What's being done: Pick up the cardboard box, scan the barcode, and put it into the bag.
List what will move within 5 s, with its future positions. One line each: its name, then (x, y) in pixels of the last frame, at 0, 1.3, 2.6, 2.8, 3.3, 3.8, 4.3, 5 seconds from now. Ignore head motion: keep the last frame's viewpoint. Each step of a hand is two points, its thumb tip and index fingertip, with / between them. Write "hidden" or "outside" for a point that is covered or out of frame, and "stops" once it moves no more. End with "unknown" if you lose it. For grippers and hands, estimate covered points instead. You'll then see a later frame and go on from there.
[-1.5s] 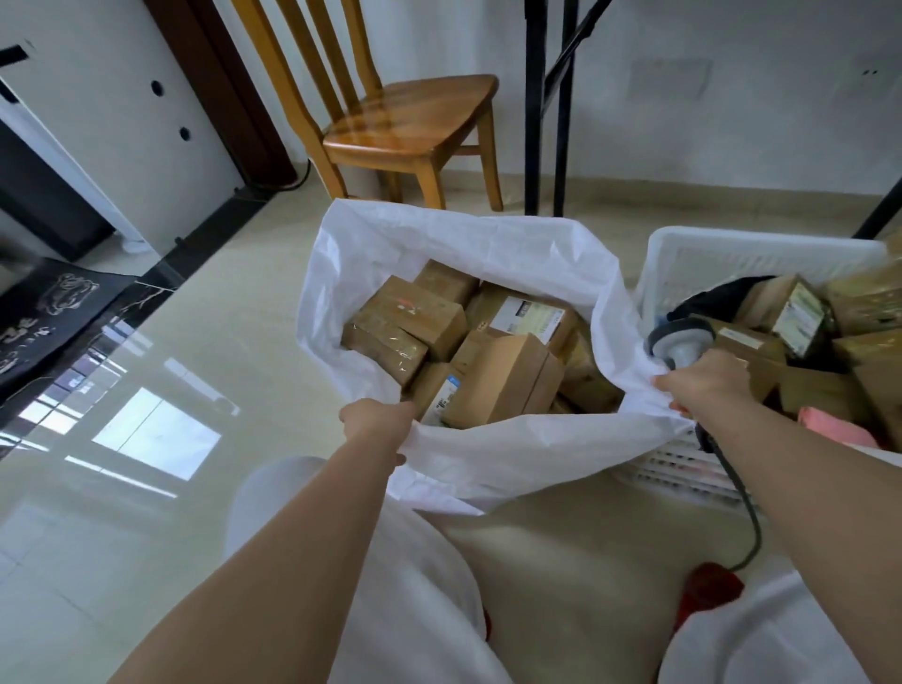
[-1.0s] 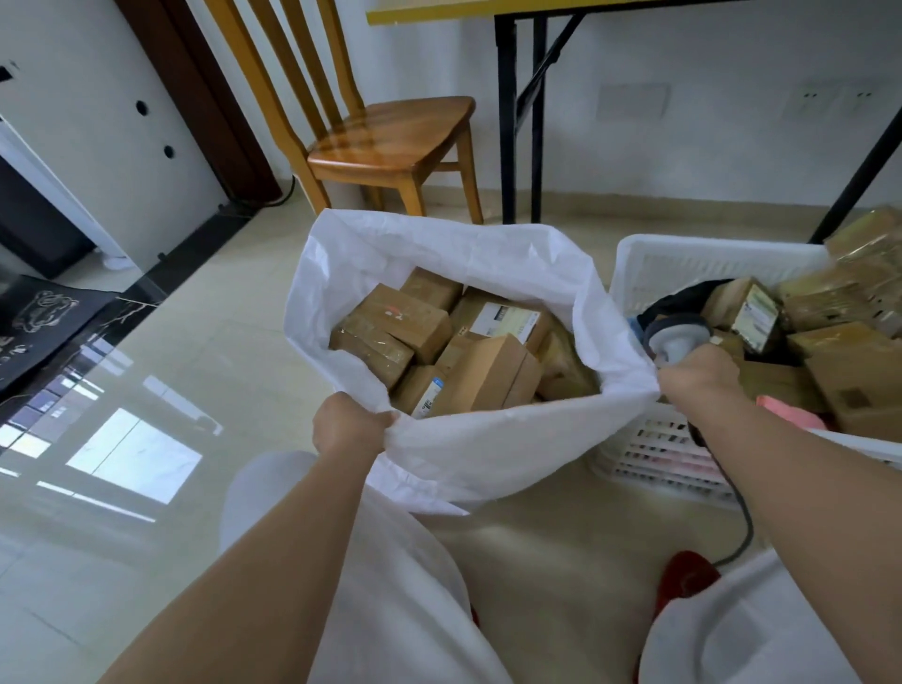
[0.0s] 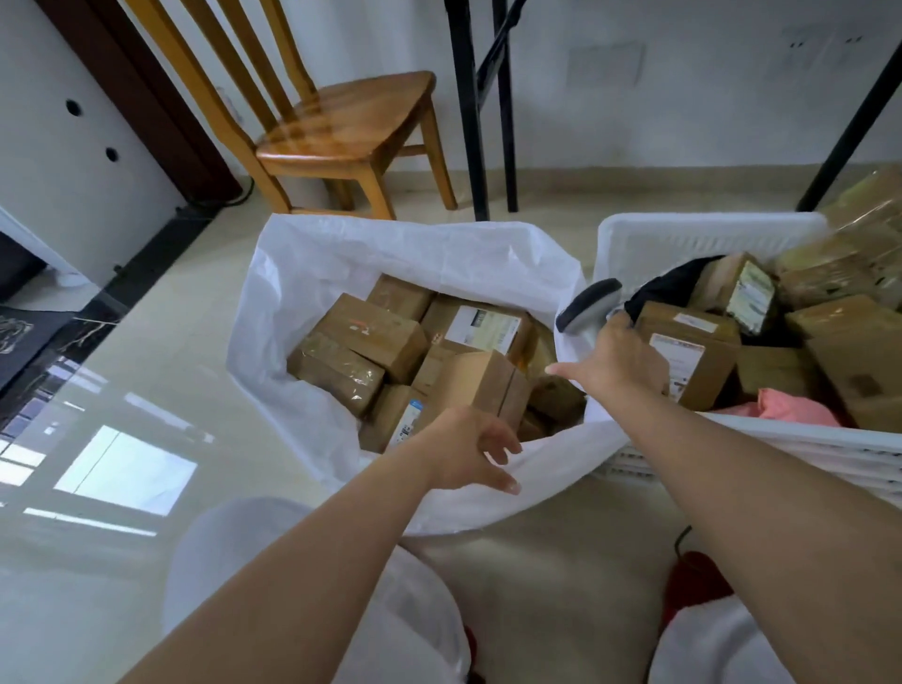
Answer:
gray corded barcode scanner: (595, 313) (671, 336) (875, 325) (827, 327) (834, 320) outside outside outside
white woven bag: (420, 374) (440, 382) (424, 369) stops
brown cardboard box with two white labels: (688, 355) (688, 355) (735, 354) (705, 354) (709, 332) (752, 227) (841, 176) (872, 264)
left hand: (519, 486)/(519, 450) (527, 547)/(548, 543) (727, 351)/(722, 314) (692, 365)/(696, 299) (707, 342)/(684, 296) (691, 189)/(659, 233) (743, 167)/(581, 189) (723, 345)/(658, 304)
right hand: (547, 360)/(618, 317) (642, 363)/(674, 363) (845, 320)/(840, 343) (793, 332)/(813, 355) (796, 327)/(811, 344) outside/(886, 303) outside outside

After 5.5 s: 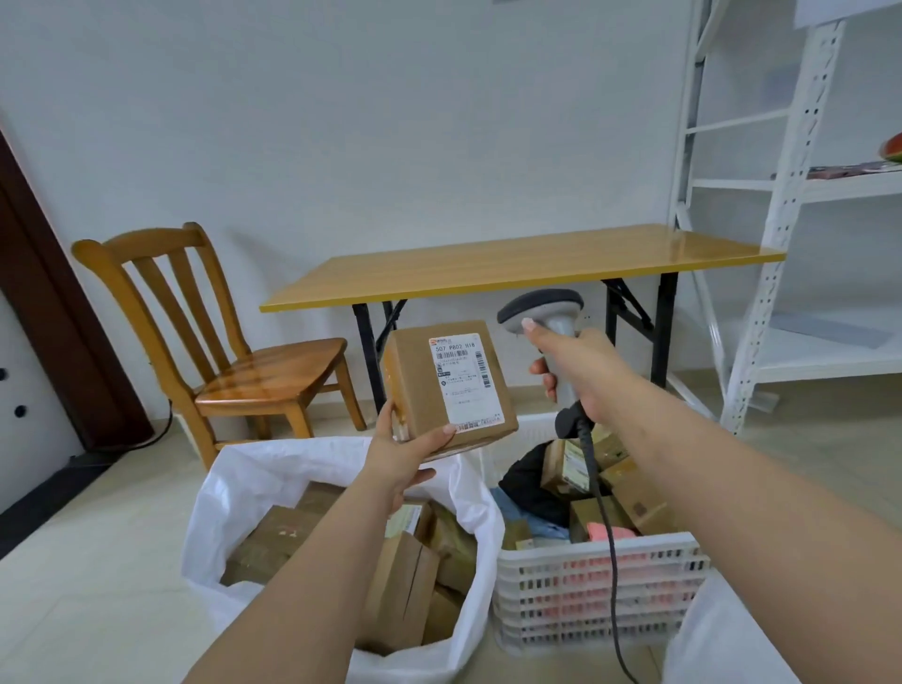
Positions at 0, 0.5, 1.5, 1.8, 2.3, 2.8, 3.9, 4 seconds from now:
gray corded barcode scanner: (552, 322) (551, 328) (532, 347) (492, 389) (484, 455) (475, 449) (655, 431) (658, 433)
brown cardboard box with two white labels: (448, 386) (436, 404) (418, 418) (327, 439) (352, 527) (371, 484) (378, 487) (378, 487)
left hand: (456, 427)/(396, 399) (444, 438)/(386, 414) (426, 452)/(372, 431) (335, 452)/(292, 462) (345, 482)/(323, 520) (369, 473)/(348, 489) (611, 409)/(587, 399) (619, 394)/(588, 397)
right hand: (524, 320)/(534, 344) (519, 320)/(529, 357) (501, 346)/(517, 375) (464, 387)/(484, 413) (465, 453)/(475, 479) (459, 443)/(468, 469) (640, 425)/(643, 438) (640, 427)/(644, 440)

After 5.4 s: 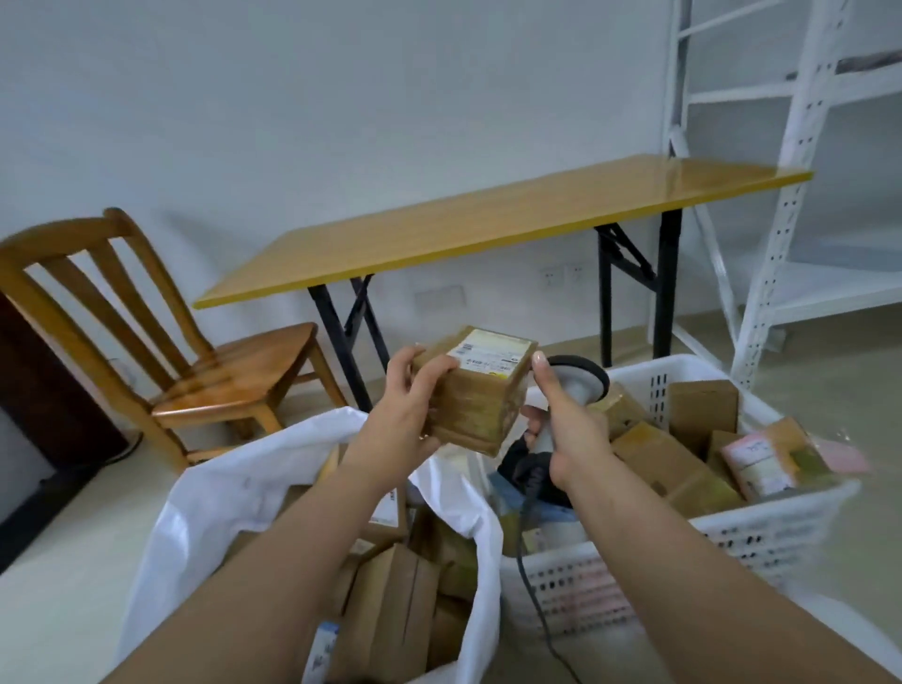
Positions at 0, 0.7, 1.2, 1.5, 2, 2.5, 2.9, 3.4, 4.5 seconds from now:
gray corded barcode scanner: (564, 395) (528, 310) (377, 365) (357, 376) (353, 382) (344, 418) (402, 439) (672, 441) (761, 459)
taped box with yellow-green label: (474, 386) (401, 355) (262, 407) (243, 424) (227, 430) (253, 521) (317, 619) stops
taped brown box with white barcode label: (676, 474) hidden hidden hidden hidden hidden hidden hidden (644, 449)
left hand: (450, 435)/(455, 359) (375, 401)/(354, 370) (242, 440)/(212, 430) (220, 465)/(183, 456) (206, 469)/(165, 464) (213, 524)/(192, 542) (286, 509)/(278, 527) (547, 441)/(536, 422) (633, 425)/(630, 452)
right hand: (534, 343)/(541, 392) (493, 296)/(497, 334) (326, 371)/(365, 416) (299, 387)/(348, 426) (299, 388)/(343, 429) (297, 425)/(337, 464) (364, 439)/(394, 475) (638, 428)/(650, 464) (734, 452)/(741, 473)

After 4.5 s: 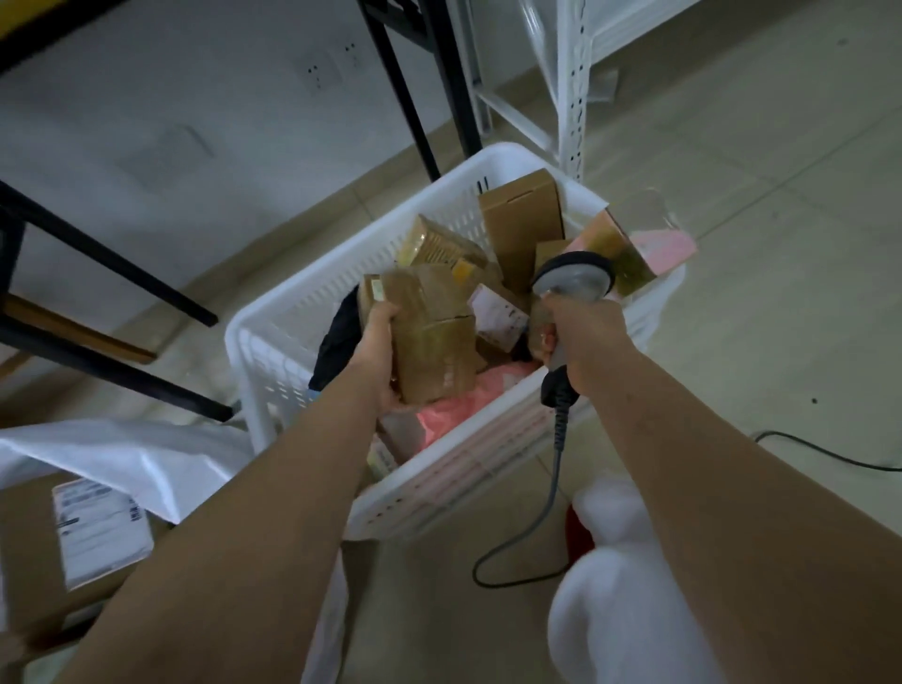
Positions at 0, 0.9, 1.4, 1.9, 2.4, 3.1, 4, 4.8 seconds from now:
gray corded barcode scanner: (571, 289) (63, 416) hidden hidden hidden outside (498, 289) (699, 226)
taped brown box with white barcode label: (420, 336) (120, 448) outside outside outside outside outside outside
left hand: (406, 299)/(423, 328) outside outside outside outside outside (368, 328)/(352, 306) (617, 256)/(586, 182)
right hand: (538, 291)/(550, 315) (6, 484)/(63, 474) unknown

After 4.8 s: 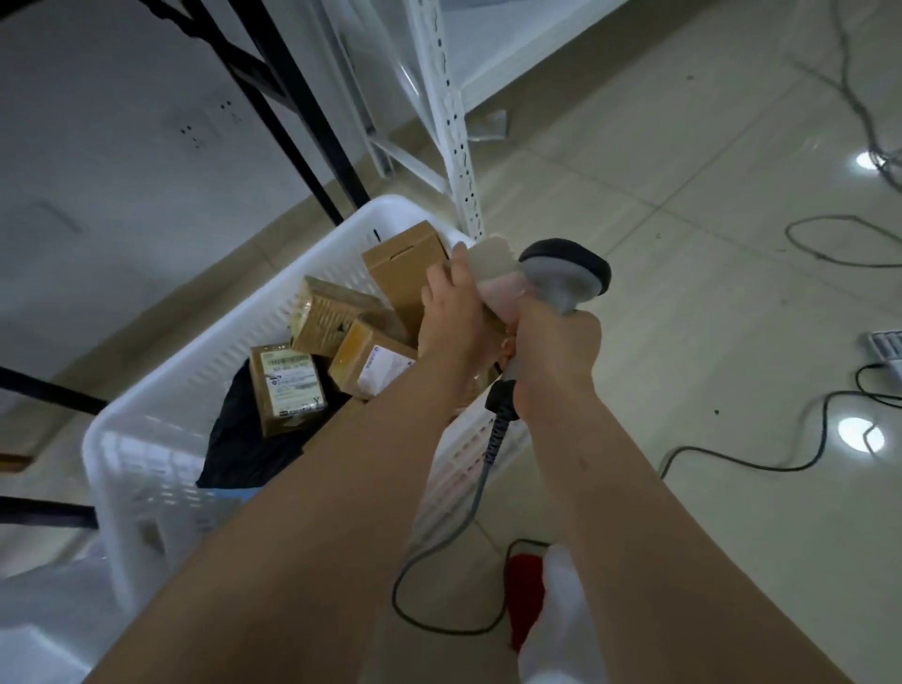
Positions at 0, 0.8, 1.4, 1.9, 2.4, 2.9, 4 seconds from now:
gray corded barcode scanner: (558, 285) (198, 474) hidden hidden hidden outside (89, 430)
pink box with yellow tape: (490, 303) (55, 544) hidden hidden hidden outside outside
left hand: (499, 312)/(456, 242) outside unknown
right hand: (511, 299)/(523, 313) (139, 475)/(176, 529) unknown

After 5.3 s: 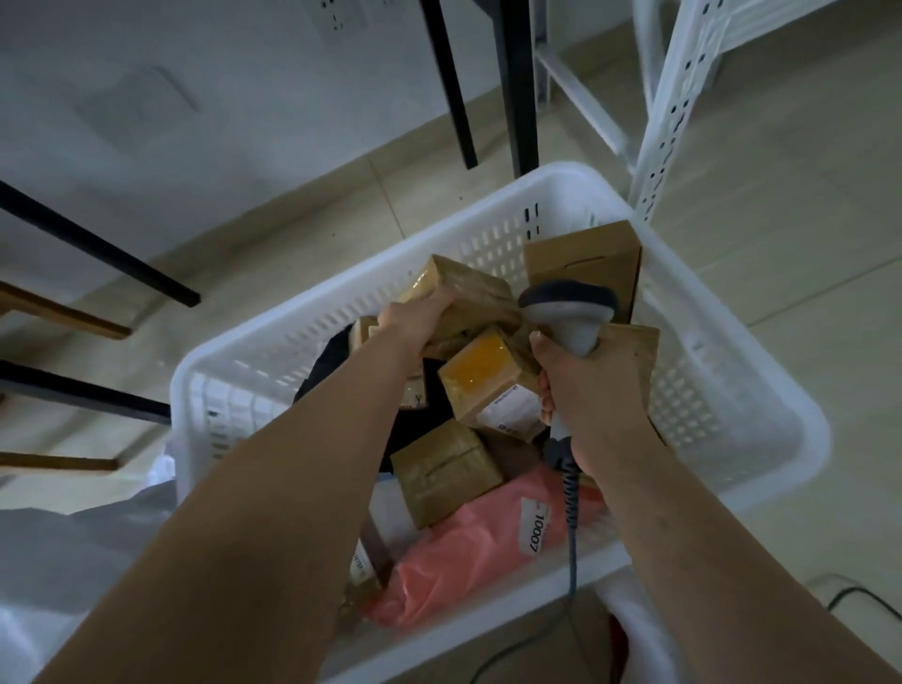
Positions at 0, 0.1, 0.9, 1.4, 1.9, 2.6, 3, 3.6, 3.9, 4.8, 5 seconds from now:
gray corded barcode scanner: (568, 323) (564, 325) hidden hidden hidden hidden hidden outside (578, 412) (704, 303) (705, 309)
plain brown flat cardboard box: (585, 265) (585, 265) (585, 265) (585, 265) (585, 265) (585, 265) (585, 265) (585, 265) (585, 265) (576, 275) (528, 305)

